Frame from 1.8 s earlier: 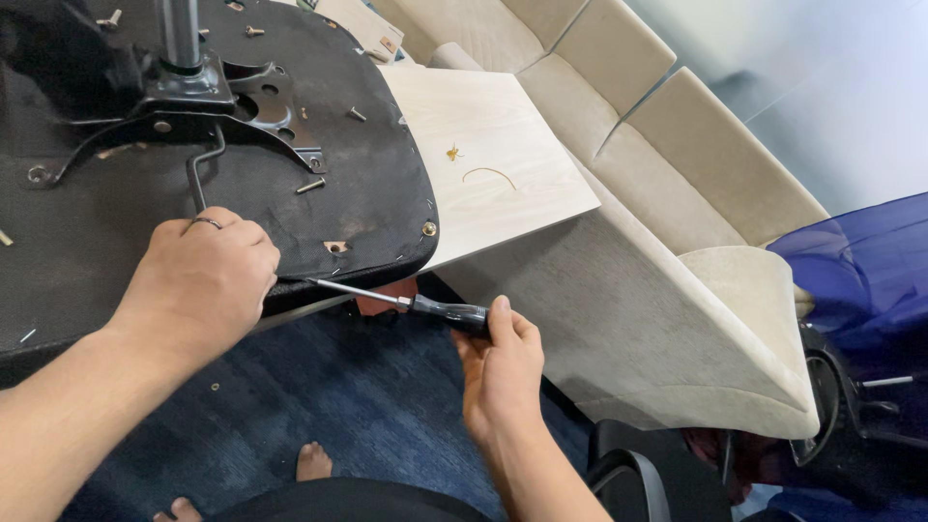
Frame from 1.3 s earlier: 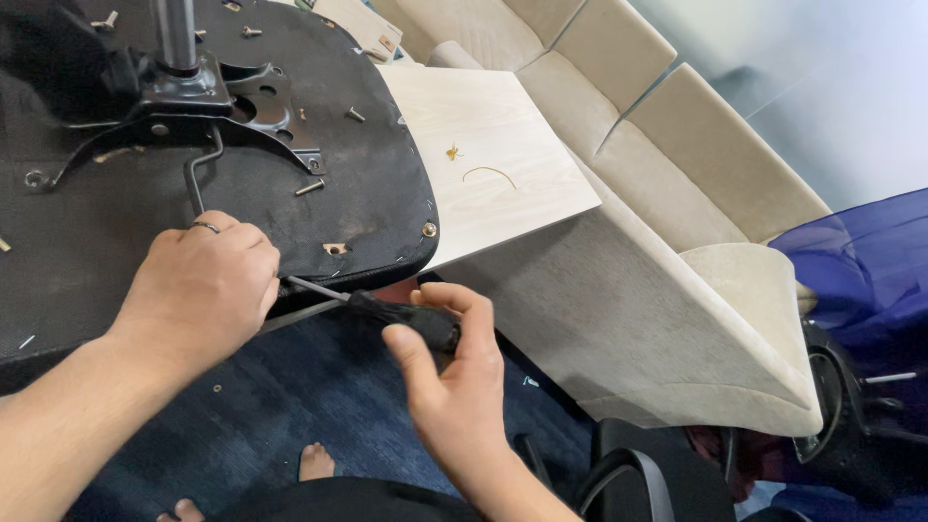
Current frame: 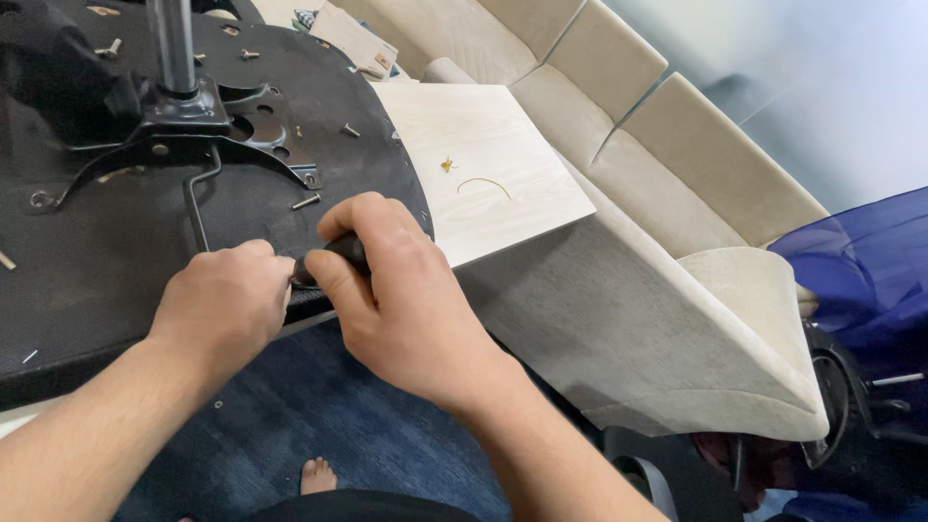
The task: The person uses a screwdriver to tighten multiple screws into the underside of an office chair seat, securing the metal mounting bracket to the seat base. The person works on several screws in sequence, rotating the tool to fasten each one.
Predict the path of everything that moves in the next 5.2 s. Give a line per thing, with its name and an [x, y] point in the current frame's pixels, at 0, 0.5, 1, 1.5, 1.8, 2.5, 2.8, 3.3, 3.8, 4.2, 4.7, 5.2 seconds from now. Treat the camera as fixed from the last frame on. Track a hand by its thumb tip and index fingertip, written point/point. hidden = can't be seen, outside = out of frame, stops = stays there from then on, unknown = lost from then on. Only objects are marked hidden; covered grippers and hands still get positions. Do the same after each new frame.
black-handled screwdriver: [319, 262] [319, 260] [331, 254] [326, 248] [316, 246] [330, 245] [315, 234] [317, 227] [316, 231] [316, 236] stops
right hand: [316, 257]/[328, 230] [338, 285]/[321, 232] [333, 264]/[326, 213] [322, 262]/[327, 209] [297, 252]/[288, 202] [304, 251]/[306, 188] [315, 243]/[316, 192] [353, 221]/[342, 165] [329, 232]/[328, 176] [350, 234]/[329, 190] [337, 236]/[326, 196] [319, 272]/[322, 191]

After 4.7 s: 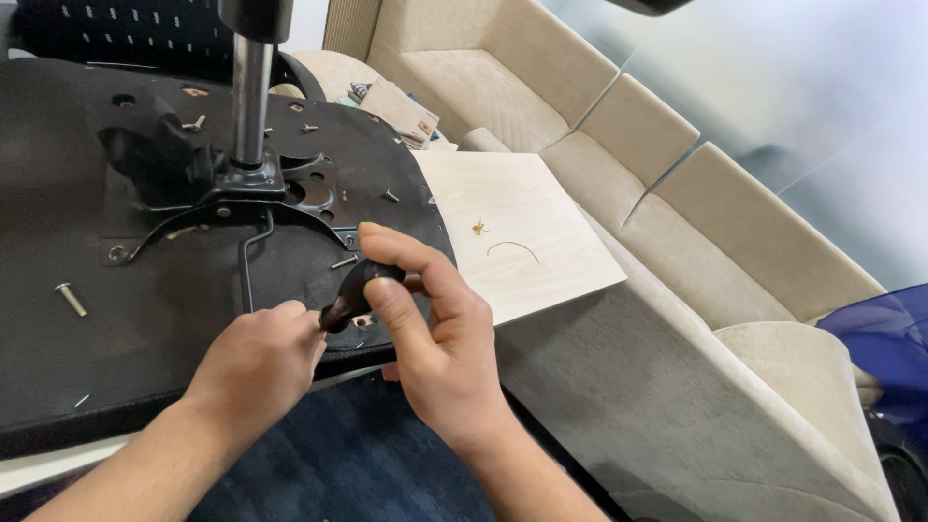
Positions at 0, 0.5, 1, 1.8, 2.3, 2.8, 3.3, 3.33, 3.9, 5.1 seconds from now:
black-handled screwdriver: [355, 293] [357, 297] [351, 313] [354, 321] [357, 317] [356, 312] [349, 317] stops
right hand: [375, 291]/[368, 254] [356, 323]/[364, 250] [359, 321]/[349, 272] [370, 332]/[361, 287] [382, 318]/[371, 273] [386, 329]/[382, 276] [368, 334]/[370, 280] [360, 340]/[368, 283] [347, 336]/[347, 297] [338, 354]/[360, 291]

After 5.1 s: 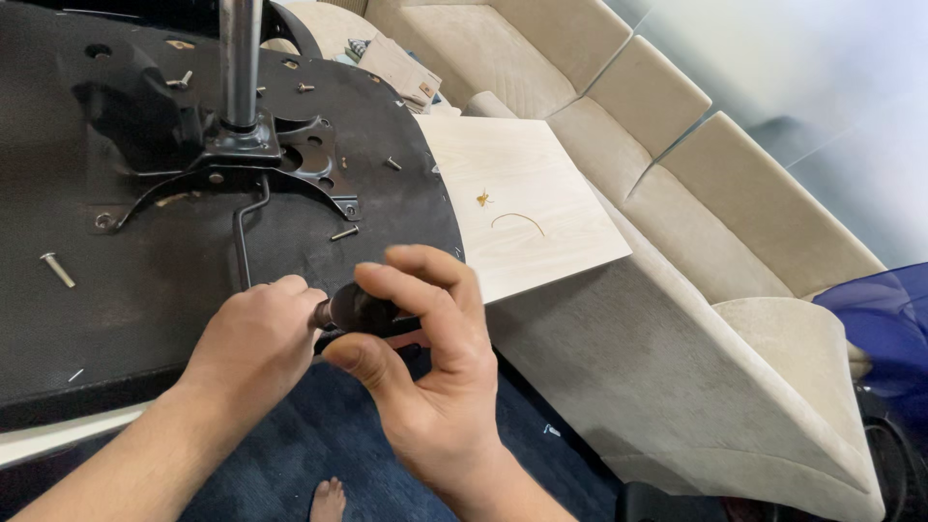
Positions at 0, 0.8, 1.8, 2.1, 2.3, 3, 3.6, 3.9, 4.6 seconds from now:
black-handled screwdriver: [348, 307] [350, 306] [360, 305] [355, 301] [352, 309] [349, 301] [369, 291] [368, 296] [383, 305]
black office chair seat with metal bracket and post: [186, 191] [186, 191] [186, 191] [186, 191] [186, 191] [186, 191] [179, 194] [159, 199] [140, 201]
left hand: [319, 318]/[309, 324] [319, 318]/[310, 323] [320, 322]/[311, 321] [320, 319]/[307, 323] [317, 322]/[309, 323] [316, 319]/[311, 320] [328, 314]/[323, 317] [329, 299]/[326, 303] [250, 340]/[227, 262]
right hand: [337, 341]/[360, 272] [354, 326]/[368, 272] [393, 323]/[387, 279] [391, 323]/[374, 277] [352, 331]/[365, 279] [363, 327]/[368, 272] [377, 317]/[392, 246] [380, 302]/[379, 262] [414, 311]/[420, 287]

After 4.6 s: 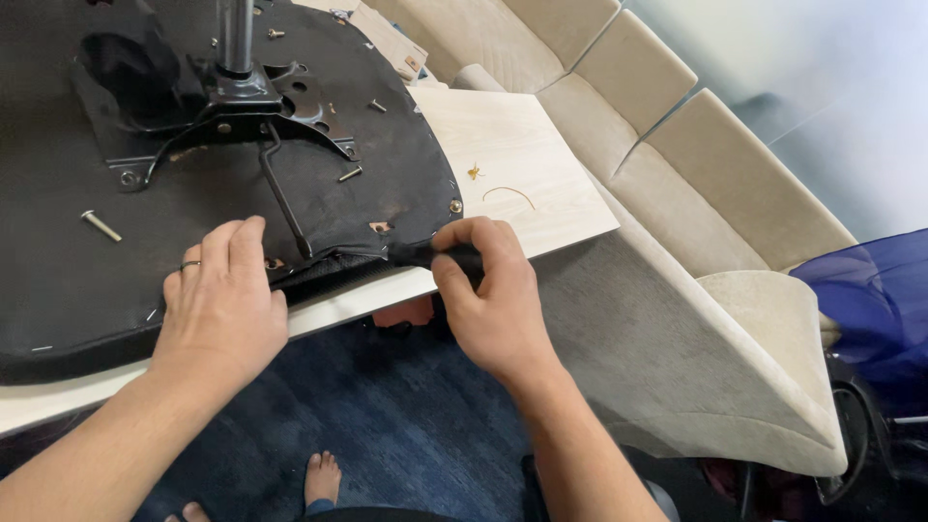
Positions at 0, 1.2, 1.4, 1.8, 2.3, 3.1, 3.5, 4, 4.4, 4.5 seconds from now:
black-handled screwdriver: [410, 255] [332, 337] [307, 337] [302, 339] [304, 343] [291, 338] [291, 330] stops
black office chair seat with metal bracket and post: [196, 146] [167, 158] stops
left hand: [276, 294]/[254, 218] [196, 287]/[187, 285] [188, 284]/[180, 281] [224, 303]/[229, 271] [229, 309]/[237, 284] [212, 314]/[216, 288] [209, 314]/[211, 294] stops
right hand: [439, 260]/[444, 240] [375, 377]/[378, 369] [344, 382]/[346, 378] [344, 350]/[348, 329] [357, 335]/[345, 323] [316, 366]/[314, 344] [323, 349]/[332, 311] [326, 337]/[315, 323] [342, 304]/[327, 286] [329, 352]/[320, 325]

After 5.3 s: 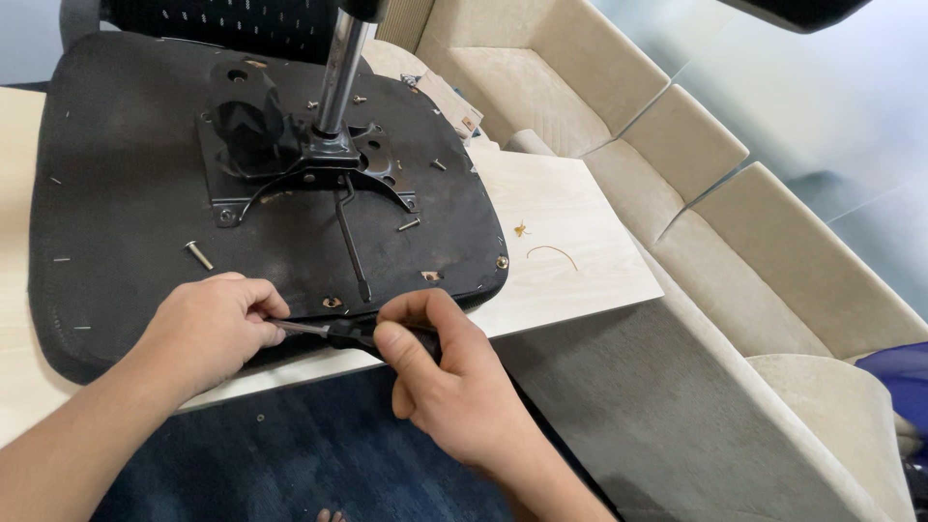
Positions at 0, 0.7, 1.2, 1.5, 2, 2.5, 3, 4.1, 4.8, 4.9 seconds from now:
black-handled screwdriver: [349, 336] [358, 339] [354, 337] [353, 334] [359, 323] [355, 326] [345, 338] [372, 365] [346, 337] [342, 336]
left hand: [280, 337]/[281, 323] [280, 335]/[279, 321] [279, 336]/[280, 318] [280, 337]/[281, 318] [283, 332]/[280, 318] [280, 328]/[279, 315] [278, 330]/[279, 318] [335, 369]/[354, 335] [318, 346]/[318, 316] [304, 342]/[305, 318]
right hand: [379, 336]/[378, 327] [392, 373]/[390, 337] [387, 363]/[390, 327] [378, 360]/[389, 322] [403, 326]/[400, 317] [403, 318]/[379, 310] [365, 366]/[368, 334] [352, 391]/[364, 340] [326, 363]/[341, 312] [324, 361]/[340, 314]

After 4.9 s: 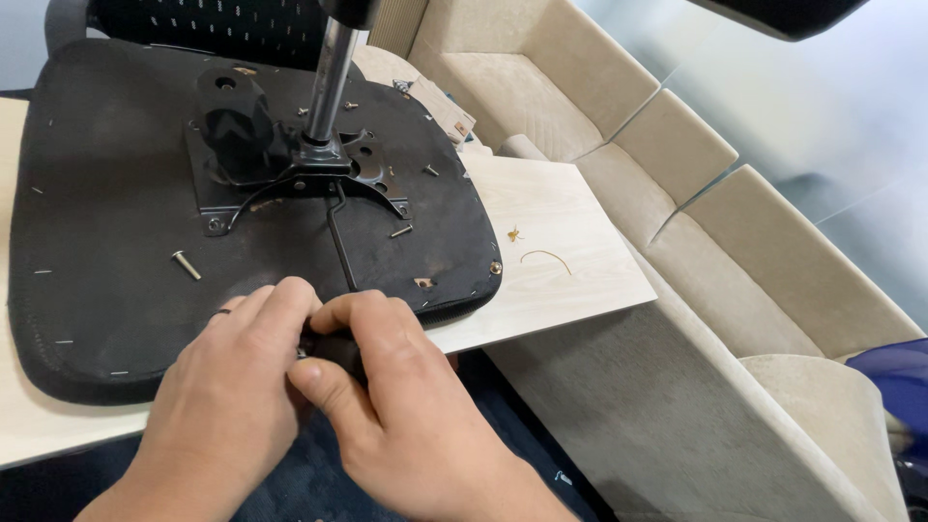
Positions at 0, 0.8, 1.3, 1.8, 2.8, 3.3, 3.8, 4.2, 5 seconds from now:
black-handled screwdriver: [331, 349] [319, 384] [327, 340] [333, 337] [333, 303] [324, 259] [292, 224] [292, 243] [298, 269]
left hand: [293, 354]/[293, 330] [287, 363]/[312, 317] [312, 345]/[314, 316] [305, 348]/[309, 309] [311, 336]/[302, 298] [319, 299]/[296, 270] [301, 290]/[282, 257] [316, 288]/[292, 262] [315, 304]/[275, 273]
right hand: [313, 375]/[329, 327] [320, 418]/[287, 383] [312, 359]/[302, 321] [307, 351]/[299, 328] [339, 338]/[338, 272] [317, 282]/[325, 226] [282, 239]/[289, 184] [301, 253]/[294, 202] [302, 268]/[298, 224]

